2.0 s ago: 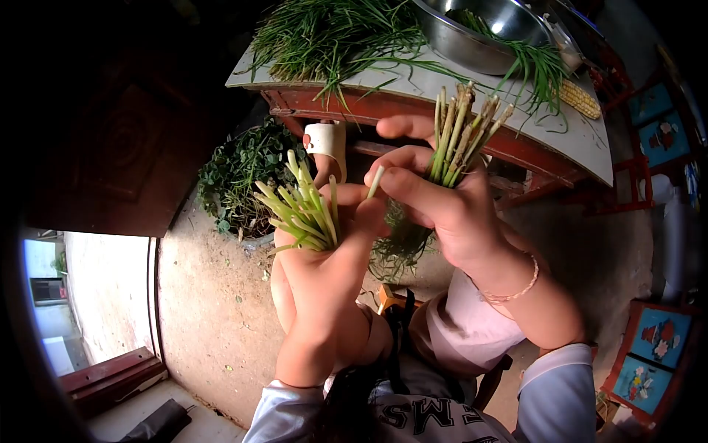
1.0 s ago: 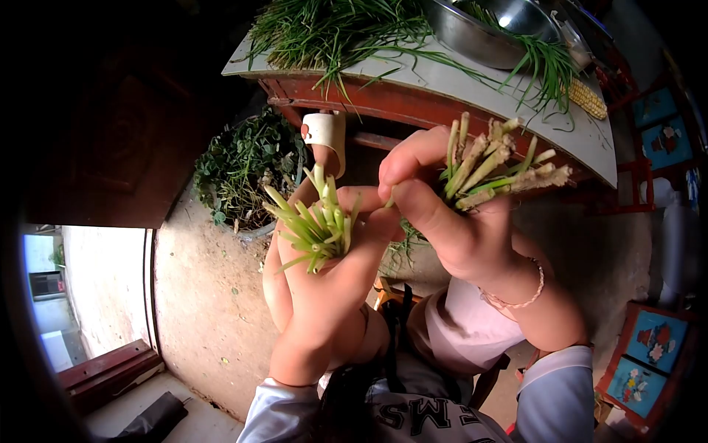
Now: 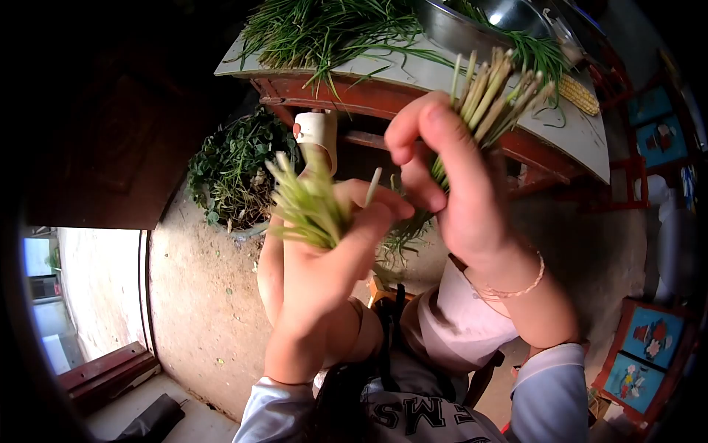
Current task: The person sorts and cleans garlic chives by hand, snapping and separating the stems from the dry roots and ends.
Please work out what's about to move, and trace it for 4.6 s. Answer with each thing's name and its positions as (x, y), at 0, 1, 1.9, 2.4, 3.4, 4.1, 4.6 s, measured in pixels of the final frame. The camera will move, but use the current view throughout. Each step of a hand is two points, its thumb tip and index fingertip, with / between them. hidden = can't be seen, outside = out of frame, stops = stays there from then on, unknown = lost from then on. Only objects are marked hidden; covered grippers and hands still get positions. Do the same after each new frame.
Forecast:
bunch of garlic chives with clean pale stems: (313, 213) (313, 176) (263, 179) (295, 177) (272, 180) (298, 187) (236, 181)
bunch of garlic chives with dry brown ends: (485, 111) (410, 134) (405, 158) (403, 149) (426, 159) (431, 156) (436, 185)
left hand: (386, 211)/(393, 200) (368, 205)/(356, 190) (320, 158)/(326, 153) (361, 172)/(361, 169) (343, 165)/(341, 156) (349, 182)/(343, 172) (280, 157)/(280, 157)
right hand: (428, 116)/(400, 145) (368, 153)/(363, 157) (399, 179)/(382, 173) (374, 183)/(366, 165) (379, 187)/(383, 193) (379, 178)/(378, 178) (382, 209)/(388, 203)

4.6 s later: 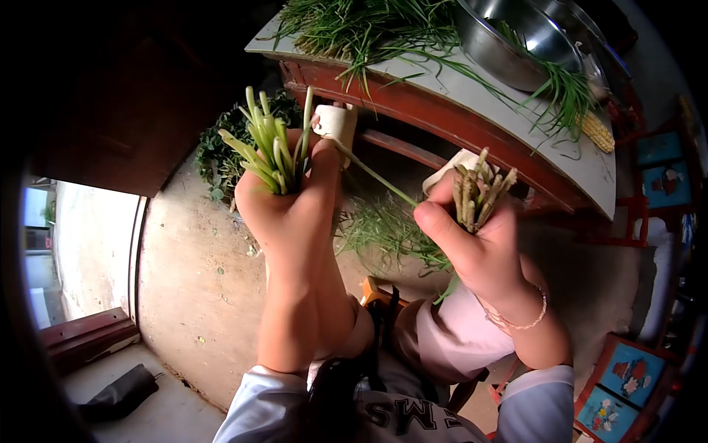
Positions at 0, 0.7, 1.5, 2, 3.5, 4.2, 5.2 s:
bunch of garlic chives with clean pale stems: (273, 161) (317, 163) (353, 190) (367, 210) (367, 166) (363, 163) (318, 172)
bunch of garlic chives with dry brown ends: (476, 199) (555, 210) (515, 223) (518, 217) (533, 213) (522, 209) (490, 215)
left hand: (325, 144)/(325, 144) (379, 156)/(371, 154) (448, 200)/(443, 190) (431, 193)/(437, 196) (438, 176)/(440, 167) (428, 163)/(427, 170) (284, 126)/(315, 132)
right hand: (422, 214)/(426, 209) (512, 207)/(516, 220) (455, 217)/(459, 225) (471, 213)/(457, 243) (492, 213)/(478, 249) (480, 212)/(470, 247) (448, 230)/(439, 237)

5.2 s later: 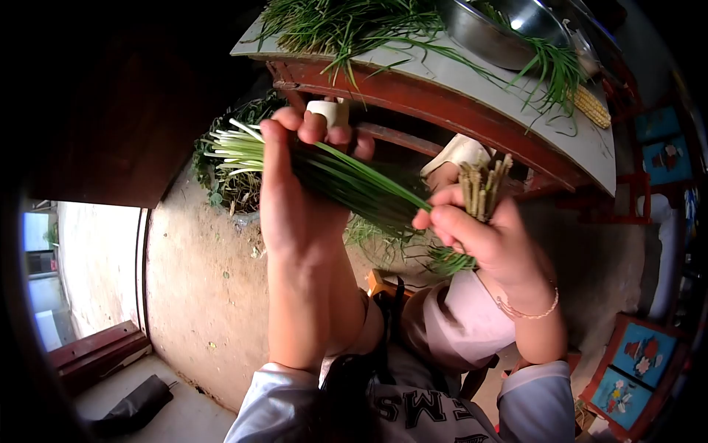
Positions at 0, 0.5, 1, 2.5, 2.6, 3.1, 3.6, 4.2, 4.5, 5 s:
bunch of garlic chives with clean pale stems: (299, 164) (258, 172) (258, 178) (330, 162) (371, 172) (404, 169) (342, 145) (380, 176) (377, 175) (365, 169)
bunch of garlic chives with dry brown ends: (480, 194) (527, 176) (529, 176) (510, 193) (504, 189) (505, 180) (519, 177) (517, 185) (517, 193) (502, 206)
left hand: (262, 122)/(291, 124) (220, 138)/(216, 177) (205, 142)/(206, 183) (412, 163)/(417, 160) (452, 183)/(453, 168) (480, 188)/(466, 172) (419, 151)/(419, 149) (462, 228)/(441, 194) (452, 205)/(438, 188) (404, 170)/(398, 163)
right hand: (437, 213)/(429, 221) (487, 181)/(482, 197) (488, 189)/(479, 193) (501, 225)/(455, 169) (488, 224)/(452, 173) (464, 218)/(458, 168) (497, 171)/(480, 176) (467, 199)/(465, 201) (464, 192)/(462, 194) (452, 212)/(450, 217)

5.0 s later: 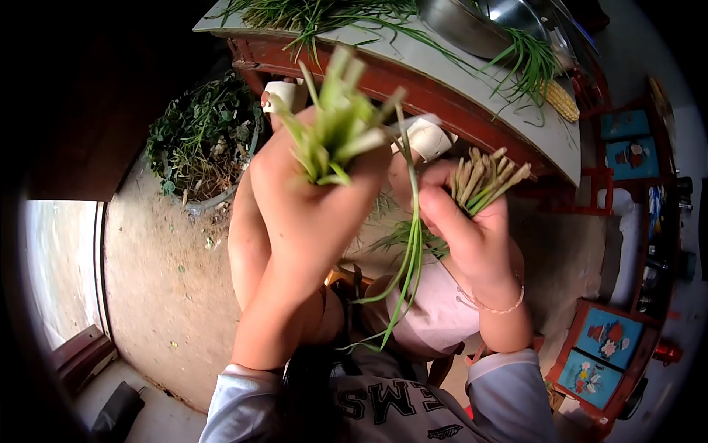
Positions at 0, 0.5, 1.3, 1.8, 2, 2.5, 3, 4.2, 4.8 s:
bunch of garlic chives with clean pale stems: (329, 144) (246, 65) (364, 164) (291, 161) (198, 158) (218, 154) (265, 175) (276, 172) (231, 147)
bunch of garlic chives with dry brown ends: (478, 188) (494, 211) (508, 188) (536, 119) (522, 102) (480, 123) (483, 153) (499, 147) (516, 123)
left hand: (372, 146)/(366, 138) (286, 76)/(279, 78) (434, 191)/(425, 165) (375, 185)/(363, 186) (300, 170)/(293, 169) (316, 162)/(322, 171) (360, 181)/(352, 179) (349, 170)/(352, 194) (317, 163)/(328, 187)
right hand: (423, 194)/(421, 198) (435, 223)/(435, 231) (454, 166)/(458, 172) (499, 101)/(496, 111) (490, 84)/(482, 98) (416, 103)/(384, 108) (392, 149)/(386, 149) (425, 142)/(420, 145) (453, 110)/(449, 143)

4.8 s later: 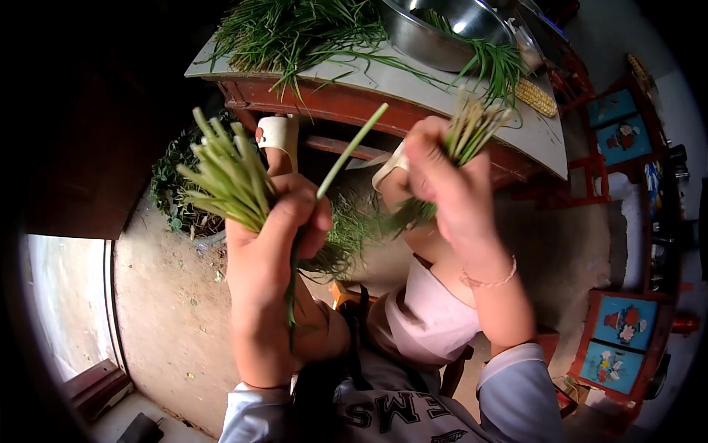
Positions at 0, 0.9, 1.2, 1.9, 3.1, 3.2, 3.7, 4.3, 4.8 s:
bunch of garlic chives with clean pale stems: (236, 188) (262, 179) (234, 169) (233, 168) (272, 183) (268, 184) (289, 187) (287, 184) (312, 184)
bunch of garlic chives with dry brown ends: (467, 135) (411, 152) (407, 160) (395, 173) (465, 154) (480, 149) (437, 160) (435, 169) (430, 167)
left hand: (304, 195)/(314, 212) (277, 145)/(321, 151) (291, 159)/(311, 171) (295, 160)/(304, 157) (341, 178)/(339, 170) (338, 179)/(335, 171) (359, 192)/(353, 181) (365, 203)/(355, 186) (362, 194)/(353, 181)
right hand: (408, 136)/(412, 163) (405, 141)/(374, 140) (393, 170)/(373, 175) (373, 198)/(356, 204) (438, 133)/(406, 139) (463, 117)/(429, 119) (368, 171)/(372, 167) (374, 196)/(375, 190) (374, 180)/(378, 169)

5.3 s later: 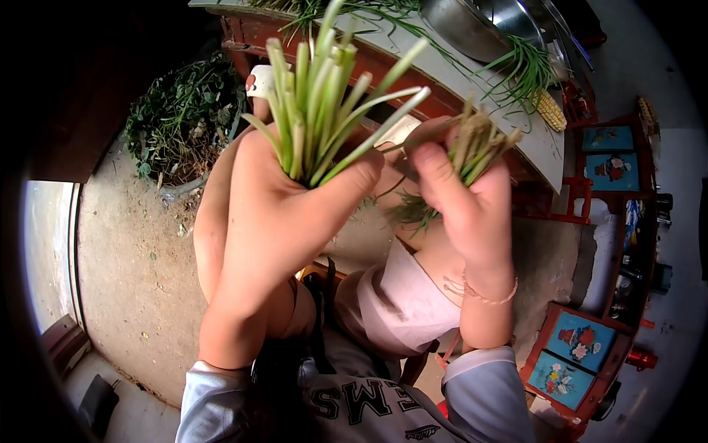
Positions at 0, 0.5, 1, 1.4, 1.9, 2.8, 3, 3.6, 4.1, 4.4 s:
bunch of garlic chives with clean pale stems: (312, 127) (291, 119) (309, 135) (309, 129) (309, 133) (279, 130) (303, 138) (263, 144) (241, 139) (237, 158)
bunch of garlic chives with dry brown ends: (473, 150) (501, 136) (486, 155) (481, 158) (500, 156) (515, 139) (531, 135) (493, 138) (475, 151) (471, 182)
left hand: (377, 162)/(377, 139) (359, 144)/(358, 151) (383, 164)/(379, 147) (373, 162)/(377, 154) (380, 163)/(382, 150) (358, 159)/(353, 153) (393, 167)/(382, 140) (227, 75)/(300, 80) (206, 75)/(271, 60) (175, 77)/(184, 72)
right hand: (419, 151)/(412, 158) (437, 138)/(438, 127) (405, 150)/(400, 153) (401, 154)/(394, 140) (425, 146)/(425, 150) (434, 131)/(427, 115) (444, 121)/(431, 112) (480, 113)/(438, 125) (415, 164)/(403, 160) (388, 192)/(390, 189)

